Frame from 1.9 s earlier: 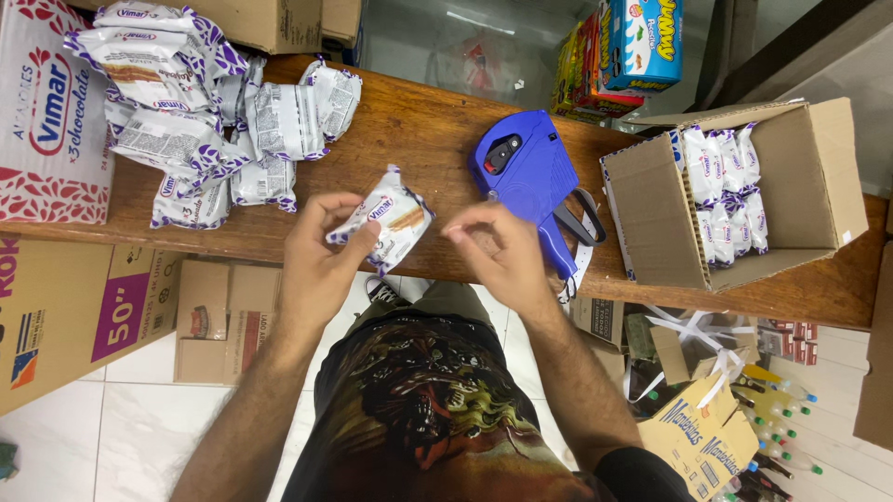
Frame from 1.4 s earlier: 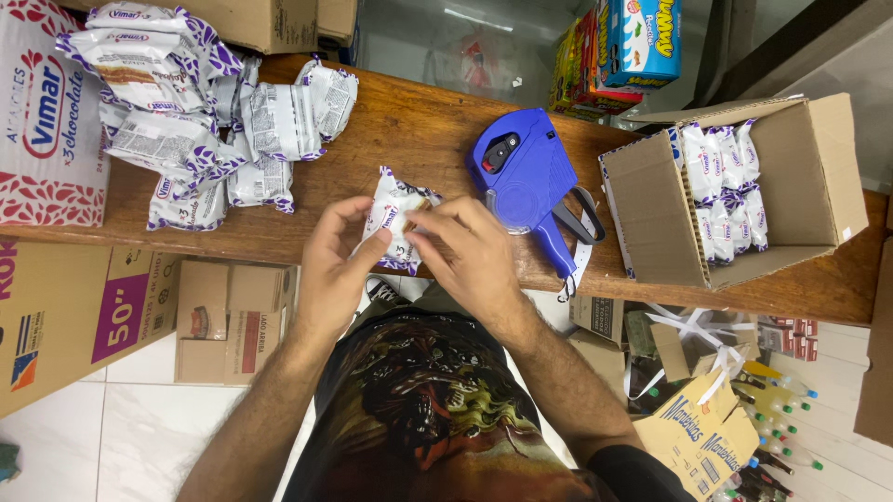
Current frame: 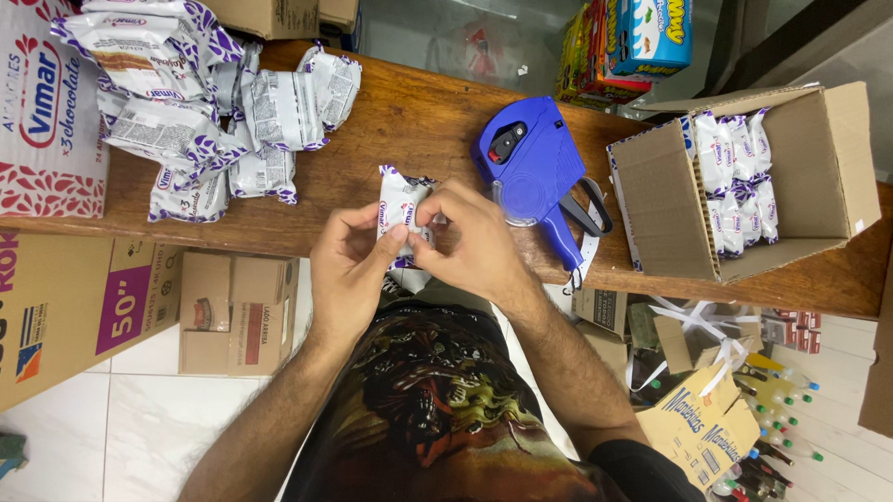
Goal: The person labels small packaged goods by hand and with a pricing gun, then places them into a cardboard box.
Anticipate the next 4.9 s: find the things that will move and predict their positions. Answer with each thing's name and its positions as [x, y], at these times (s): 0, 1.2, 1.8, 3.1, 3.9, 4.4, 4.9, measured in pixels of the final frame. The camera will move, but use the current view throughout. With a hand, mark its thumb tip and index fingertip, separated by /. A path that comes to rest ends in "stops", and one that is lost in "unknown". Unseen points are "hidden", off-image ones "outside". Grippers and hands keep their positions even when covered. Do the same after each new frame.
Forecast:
white and purple snack packet: [402, 212] [400, 217] [401, 214] [433, 219] [653, 342] [778, 323] [774, 299]
small white price sticker: hidden [463, 219] [450, 201] hidden [780, 339] [865, 245] [869, 228]
left hand: [402, 230]/[383, 208] [381, 221]/[367, 198] [381, 217]/[369, 197] [425, 231]/[412, 205] [669, 351]/[663, 301] [812, 331]/[802, 299] [806, 309]/[794, 280]
right hand: [408, 235]/[423, 225] [472, 219]/[466, 236] [459, 219]/[457, 236] [474, 288]/[474, 286] [792, 332]/[798, 334] [872, 251]/[885, 238] [851, 225]/[866, 221]

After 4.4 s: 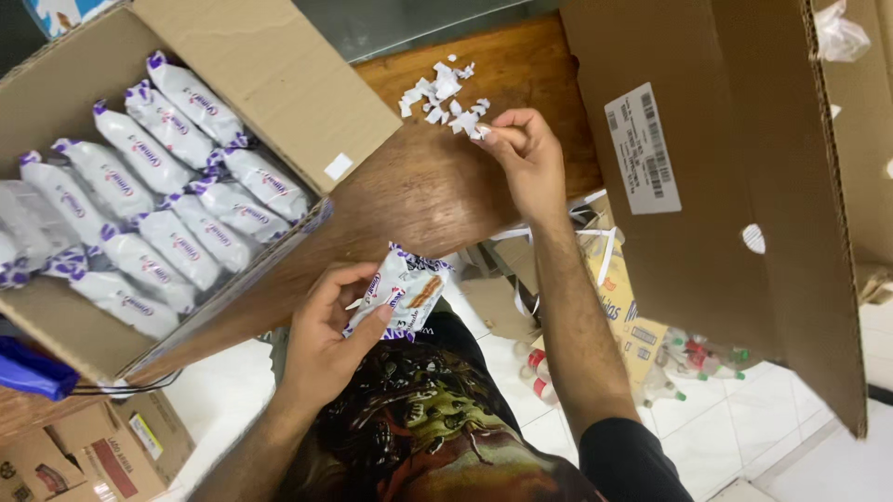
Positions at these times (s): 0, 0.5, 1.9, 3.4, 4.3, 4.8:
white and purple snack packet: [402, 293] [425, 247] [440, 203] [378, 219] stops
small white price sticker: [481, 131] [493, 101] hidden hidden hidden hidden
left hand: [387, 310]/[376, 268] [422, 260]/[404, 226] [445, 232]/[453, 215] [229, 359]/[224, 348] outside outside
right hand: [490, 136]/[498, 111] [471, 108]/[484, 94] [484, 147]/[459, 130] [320, 345]/[315, 325] outside outside

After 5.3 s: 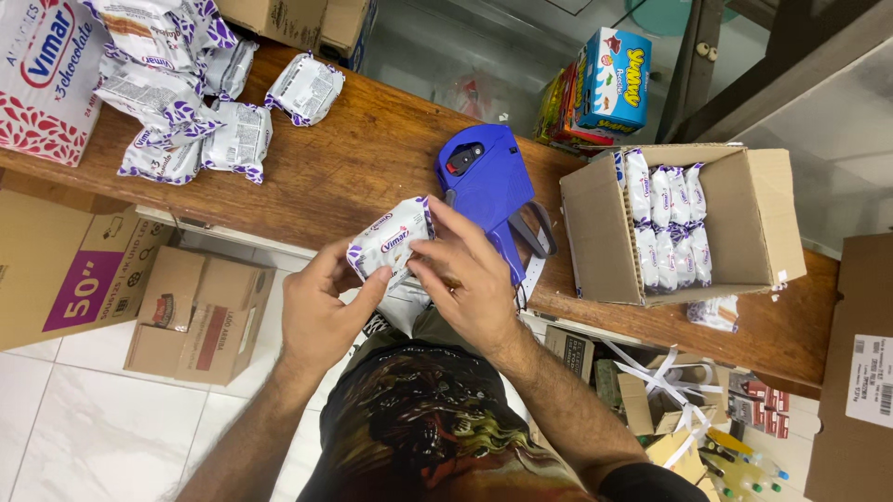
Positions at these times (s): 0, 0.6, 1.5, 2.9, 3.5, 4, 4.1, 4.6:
white and purple snack packet: [392, 243] [407, 264] [407, 263] [399, 269] [396, 262] stops
left hand: [387, 271]/[370, 239] [403, 293]/[392, 240] [405, 292]/[393, 241] [393, 292]/[380, 245] [391, 289]/[375, 242] [390, 294]/[381, 249] stops
right hand: [412, 261]/[409, 244] [417, 275]/[439, 245] [426, 266]/[432, 257] [487, 241]/[494, 247] [428, 290]/[440, 285] [419, 272]/[428, 279] [409, 285]/[419, 280] [420, 278]/[421, 282]

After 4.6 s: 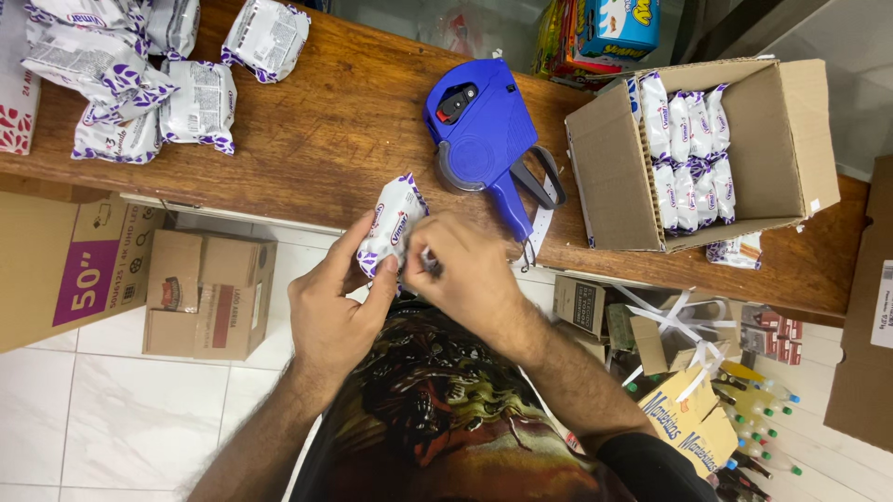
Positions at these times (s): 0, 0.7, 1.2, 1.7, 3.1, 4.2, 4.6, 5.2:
white and purple snack packet: [392, 230] [475, 272] [674, 335] [766, 307] [780, 294] stops
small white price sticker: hidden [573, 270] [789, 307] [831, 224] [846, 207] [831, 210] hidden hidden
left hand: [388, 262]/[368, 218] [463, 305]/[457, 246] [659, 357]/[674, 315] [764, 328]/[764, 291] [778, 315]/[779, 279] stops
right hand: [418, 246]/[419, 251] [574, 271]/[556, 268] [781, 305]/[788, 306] [829, 226]/[829, 222] [841, 215]/[848, 213] [835, 211]/[831, 202] [833, 211]/[838, 205] [832, 215]/[831, 210]

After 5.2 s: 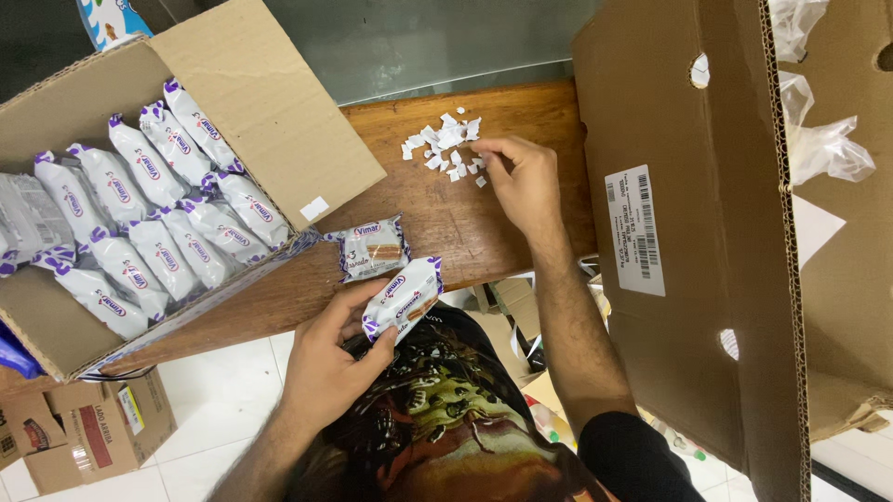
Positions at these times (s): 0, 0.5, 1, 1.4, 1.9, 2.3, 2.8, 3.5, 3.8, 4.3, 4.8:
white and purple snack packet: [371, 248] [371, 248] [371, 248] [371, 248] [410, 239] [440, 231] [462, 223] stops
white and purple snack packet: [405, 298] [415, 292] [398, 288] [406, 276] [449, 232] [388, 247] [386, 241] [394, 234] stops
left hand: [393, 335]/[385, 286] [365, 314]/[393, 311] [384, 321]/[354, 249] [389, 319]/[368, 289] [418, 271]/[408, 234] [392, 279]/[371, 232] [369, 285]/[361, 241] outside outside outside outside
right hand: [479, 152]/[472, 148] [438, 254]/[418, 213] [427, 287]/[405, 240] [418, 304]/[411, 265] [463, 238]/[464, 225] [414, 263]/[425, 223] [410, 267]/[398, 248] outside outside outside outside

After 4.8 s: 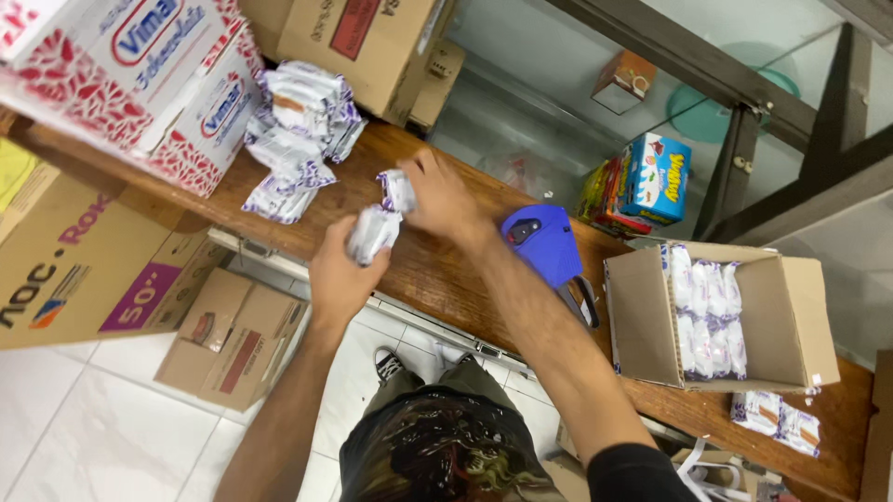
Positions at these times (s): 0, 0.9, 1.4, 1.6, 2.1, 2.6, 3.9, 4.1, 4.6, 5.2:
white and purple snack packet: [373, 234] [660, 451] [712, 407] [722, 407] [752, 412] stops
white and purple snack packet: [398, 191] [795, 490] [803, 478] [809, 468] [855, 476] [847, 469] [858, 477] [843, 473] [853, 480] [855, 459]
left hand: [385, 253]/[350, 216] [650, 448]/[642, 431] [711, 410]/[684, 385] [711, 403]/[702, 393] [845, 468]/[850, 462] [828, 457]/[833, 456] [843, 463]/[848, 461] [824, 459]/[819, 456] [836, 468]/[815, 449] [809, 463]/[796, 452]
right hand: [408, 215]/[401, 173] outside/[739, 454] [812, 483]/[805, 453] [807, 474]/[805, 450] [827, 476]/[826, 453] [823, 476]/[831, 451] [830, 476]/[834, 453] [821, 478]/[828, 454] [844, 476]/[831, 467] [854, 476]/[874, 476]

